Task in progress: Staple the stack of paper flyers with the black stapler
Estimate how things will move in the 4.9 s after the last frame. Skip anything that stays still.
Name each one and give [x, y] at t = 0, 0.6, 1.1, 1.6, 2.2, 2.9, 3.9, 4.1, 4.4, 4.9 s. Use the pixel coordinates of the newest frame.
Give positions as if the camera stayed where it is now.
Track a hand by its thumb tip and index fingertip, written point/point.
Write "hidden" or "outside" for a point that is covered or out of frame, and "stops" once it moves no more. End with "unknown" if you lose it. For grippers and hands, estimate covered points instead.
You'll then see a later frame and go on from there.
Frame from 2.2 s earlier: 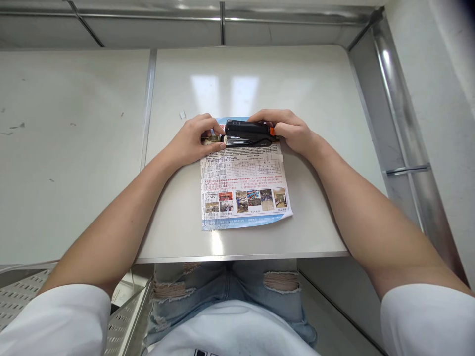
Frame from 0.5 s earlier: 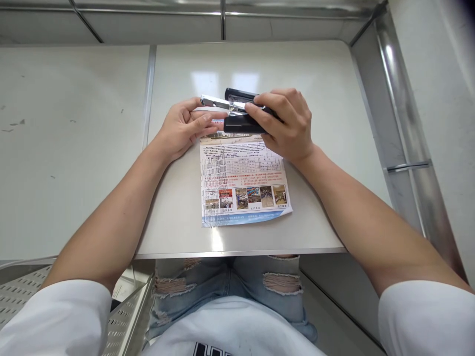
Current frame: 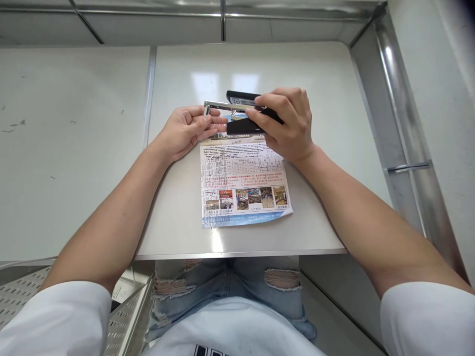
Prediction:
black stapler with orange button: [252, 113] [260, 102] [255, 117] [253, 122] stops
short silver staple strip: [207, 112] hidden hidden [219, 130] [221, 142] [218, 148] [285, 85] [293, 88] hidden hidden
left hand: [217, 114]/[218, 115] [214, 109]/[217, 121] [221, 123]/[224, 135] [227, 137]/[227, 133] [228, 152]/[224, 143] [225, 163]/[224, 150] [200, 105]/[199, 119] [188, 94]/[182, 102] [201, 107]/[195, 95] [205, 112]/[199, 94]
right hand: [258, 120]/[249, 116] [261, 112]/[261, 106] [252, 131]/[254, 118] [247, 136]/[253, 123] [246, 137]/[241, 114] [230, 160]/[214, 155] [278, 94]/[274, 83] [292, 82]/[285, 91] [289, 90]/[288, 94] [285, 97]/[285, 98]

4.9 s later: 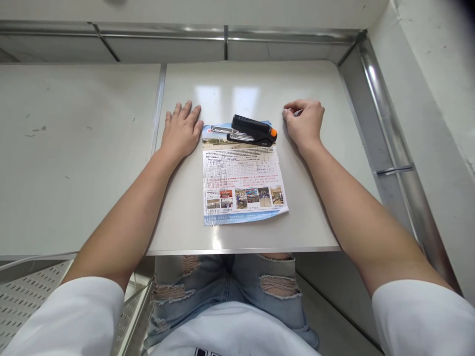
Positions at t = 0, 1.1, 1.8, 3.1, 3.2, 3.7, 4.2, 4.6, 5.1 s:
short silver staple strip: hidden hidden [208, 123] [215, 127] [216, 127] [218, 129] [218, 130] [216, 129] hidden
left hand: [209, 120]/[204, 104] [191, 117]/[192, 118] [214, 124]/[218, 119] [215, 130]/[218, 130] stops
right hand: [282, 107]/[282, 109] [281, 107]/[282, 109] [269, 111]/[261, 108] [246, 141]/[242, 124] [246, 141]/[242, 124] [246, 141]/[243, 125] [246, 141]/[243, 125] [247, 139]/[246, 121] [250, 139]/[248, 120]

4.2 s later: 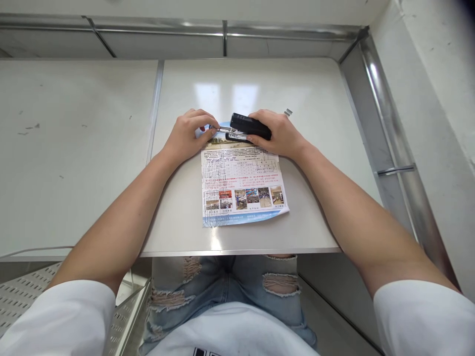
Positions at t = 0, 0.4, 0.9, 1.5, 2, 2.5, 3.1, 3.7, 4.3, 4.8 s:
black stapler with orange button: [249, 128] [251, 127] [255, 126] [254, 128] [253, 128] [253, 128] [254, 131] [239, 147] [296, 99] [284, 115]
stack of printed paper flyers: [243, 174] [243, 174] [243, 174] [243, 174] [243, 174] [243, 174] [243, 174] [243, 174] [241, 173] [233, 176]
left hand: [214, 130]/[219, 131] [213, 130]/[217, 130] [212, 129]/[218, 130] [217, 133]/[222, 133] [216, 132]/[221, 132] [218, 135]/[223, 136] [221, 137]/[221, 137] [227, 143]/[222, 138] [212, 140]/[223, 130] [208, 141]/[225, 136]
right hand: [245, 140]/[242, 124] [247, 138]/[245, 120] [250, 138]/[248, 119] [248, 142]/[247, 121] [248, 142]/[247, 121] [248, 142]/[247, 122] [248, 140]/[247, 125] [234, 154]/[229, 141] [294, 104]/[299, 89] [288, 122]/[280, 111]

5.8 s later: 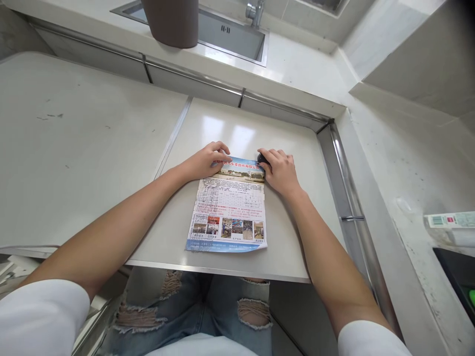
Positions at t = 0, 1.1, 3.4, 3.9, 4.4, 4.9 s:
black stapler with orange button: [267, 161] [271, 162] [277, 176] stops
stack of printed paper flyers: [229, 203] [268, 199] stops
left hand: [224, 164]/[232, 165] [223, 164]/[231, 166] [215, 153]/[226, 157] stops
right hand: [263, 162]/[256, 152] [261, 165]/[251, 161] unknown

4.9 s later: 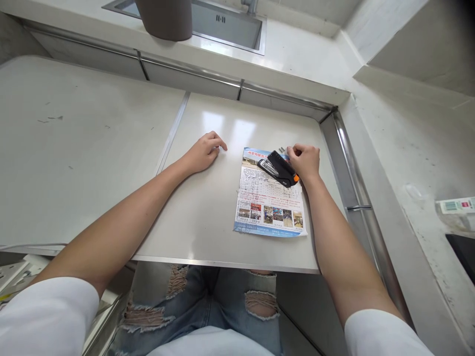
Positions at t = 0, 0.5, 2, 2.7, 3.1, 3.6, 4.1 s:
black stapler with orange button: [279, 169] [279, 169] [279, 169] [279, 169] [279, 169] [233, 163] [248, 161]
stack of printed paper flyers: [271, 192] [271, 192] [271, 192] [271, 192] [271, 192] [226, 191] [243, 192]
short silver staple strip: [281, 150] [278, 149] [207, 139] stops
right hand: [288, 149]/[292, 158] [278, 152]/[276, 152] [239, 145]/[235, 144] [285, 152]/[285, 154] [241, 159]/[242, 154] [239, 176]/[245, 173] [252, 170]/[256, 166]

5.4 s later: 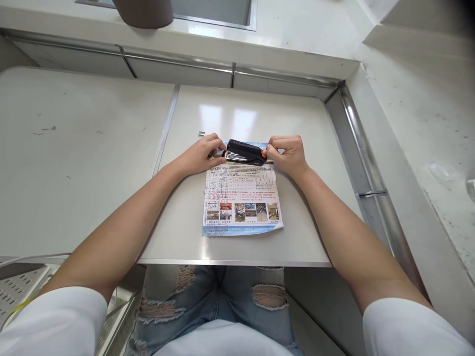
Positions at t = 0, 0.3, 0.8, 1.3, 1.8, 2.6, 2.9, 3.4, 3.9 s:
short silver staple strip: hidden hidden hidden hidden hidden hidden [201, 130] [213, 140] [223, 150]
left hand: [224, 160]/[223, 155] [224, 159]/[225, 153] [223, 154]/[224, 151] [221, 142]/[221, 139] [222, 137]/[224, 142] [206, 114]/[208, 140] [207, 118]/[209, 139] [219, 134]/[222, 136] [233, 155]/[225, 145]
right hand: [267, 146]/[281, 157] [266, 146]/[280, 158] [244, 158]/[243, 151] [249, 155]/[238, 144] [242, 158]/[236, 145] [247, 162]/[253, 155] [246, 163]/[250, 155] [245, 162]/[247, 155] [236, 166]/[221, 153]

